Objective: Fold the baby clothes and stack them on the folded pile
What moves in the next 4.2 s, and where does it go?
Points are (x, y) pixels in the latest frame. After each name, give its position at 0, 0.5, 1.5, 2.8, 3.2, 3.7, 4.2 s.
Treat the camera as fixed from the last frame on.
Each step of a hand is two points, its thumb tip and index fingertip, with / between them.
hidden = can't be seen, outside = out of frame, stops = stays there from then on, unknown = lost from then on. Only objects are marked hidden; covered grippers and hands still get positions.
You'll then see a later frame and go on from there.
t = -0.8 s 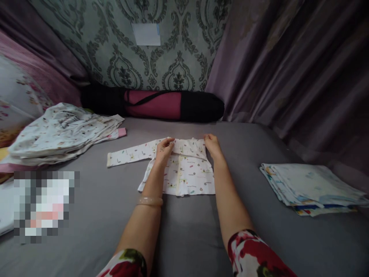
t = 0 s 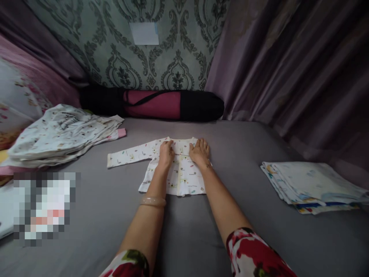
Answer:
left hand: (171, 150)/(176, 143) (175, 150)/(175, 146) (158, 144)/(157, 141) (158, 144)/(158, 139) (125, 151)/(122, 150) (118, 155)/(109, 154) (118, 143)/(116, 141)
right hand: (192, 144)/(200, 140) (194, 144)/(201, 139) (171, 148)/(172, 143) (181, 145)/(184, 138) (169, 153)/(172, 145) (169, 150)/(170, 145) (154, 151)/(156, 145)

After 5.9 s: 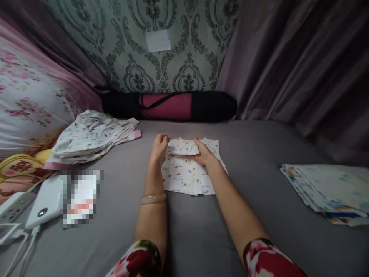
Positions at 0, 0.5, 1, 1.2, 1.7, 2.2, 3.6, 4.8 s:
left hand: (167, 136)/(170, 136) (173, 155)/(174, 141) unknown

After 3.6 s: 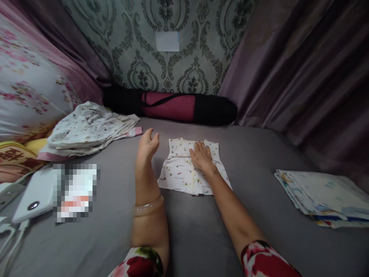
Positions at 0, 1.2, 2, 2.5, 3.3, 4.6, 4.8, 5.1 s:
left hand: (157, 134)/(153, 129) (157, 136)/(155, 132) (162, 144)/(163, 146) unknown
right hand: (190, 150)/(196, 143) (172, 151)/(175, 143) (172, 139)/(169, 140) (168, 142)/(169, 136) (186, 149)/(190, 143) (223, 173)/(224, 164) (226, 180)/(222, 169) (229, 188)/(220, 181)

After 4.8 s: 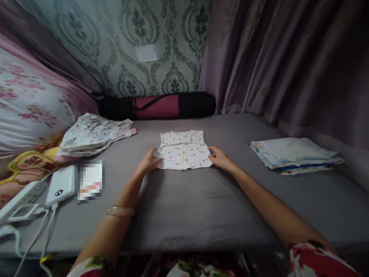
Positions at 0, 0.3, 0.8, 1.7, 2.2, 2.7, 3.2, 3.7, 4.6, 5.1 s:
white patterned baby shirt: (183, 151) (183, 151) (183, 151) (182, 139) stops
left hand: (163, 159)/(158, 150) (161, 161)/(162, 158) (156, 164)/(162, 159) (162, 134)/(164, 137) (162, 134)/(163, 136) (162, 135)/(161, 138) (180, 138)/(179, 133) stops
right hand: (209, 156)/(207, 149) (212, 161)/(206, 158) (211, 158)/(205, 157) (201, 134)/(200, 135) (202, 132)/(201, 134) (204, 134)/(204, 133) (183, 137)/(181, 131) (182, 140)/(180, 134) (179, 140)/(178, 135) (182, 139)/(183, 133)

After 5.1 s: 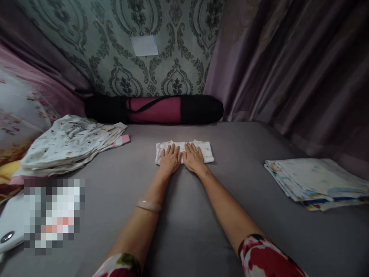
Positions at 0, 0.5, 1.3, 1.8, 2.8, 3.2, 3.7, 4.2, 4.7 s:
left hand: (181, 154)/(179, 147) (175, 152)/(170, 146) (166, 151)/(160, 145) (150, 140)/(156, 144) (152, 143)/(155, 145) (153, 143)/(155, 146) (153, 144)/(155, 145) (152, 144)/(155, 146) (150, 143)/(152, 143)
right hand: (184, 152)/(185, 145) (188, 151)/(191, 144) (198, 149)/(204, 144) (198, 149)/(202, 143) (181, 150)/(185, 143) (174, 150)/(178, 143) (167, 152)/(171, 144) (159, 152)/(165, 144) (152, 154)/(156, 146)

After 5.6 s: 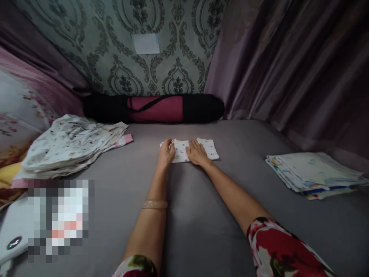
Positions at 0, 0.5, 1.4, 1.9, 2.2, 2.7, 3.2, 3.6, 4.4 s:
white patterned baby shirt: (188, 151) (188, 151) (188, 151) (188, 150) (190, 150) (202, 179) (199, 171) (196, 176) (196, 172)
left hand: (173, 144)/(174, 141) (175, 150)/(175, 146) (168, 149)/(169, 143) (169, 148)/(169, 145) (171, 149)/(168, 148) (172, 174)/(177, 164) (169, 174)/(174, 173) (165, 183)/(175, 181) (195, 174)/(191, 163)
right hand: (187, 148)/(189, 142) (199, 146)/(202, 141) (206, 143)/(204, 139) (206, 143)/(205, 141) (213, 144)/(211, 142) (236, 165)/(229, 161) (233, 170)/(225, 171) (232, 179)/(221, 179) (198, 174)/(193, 162)

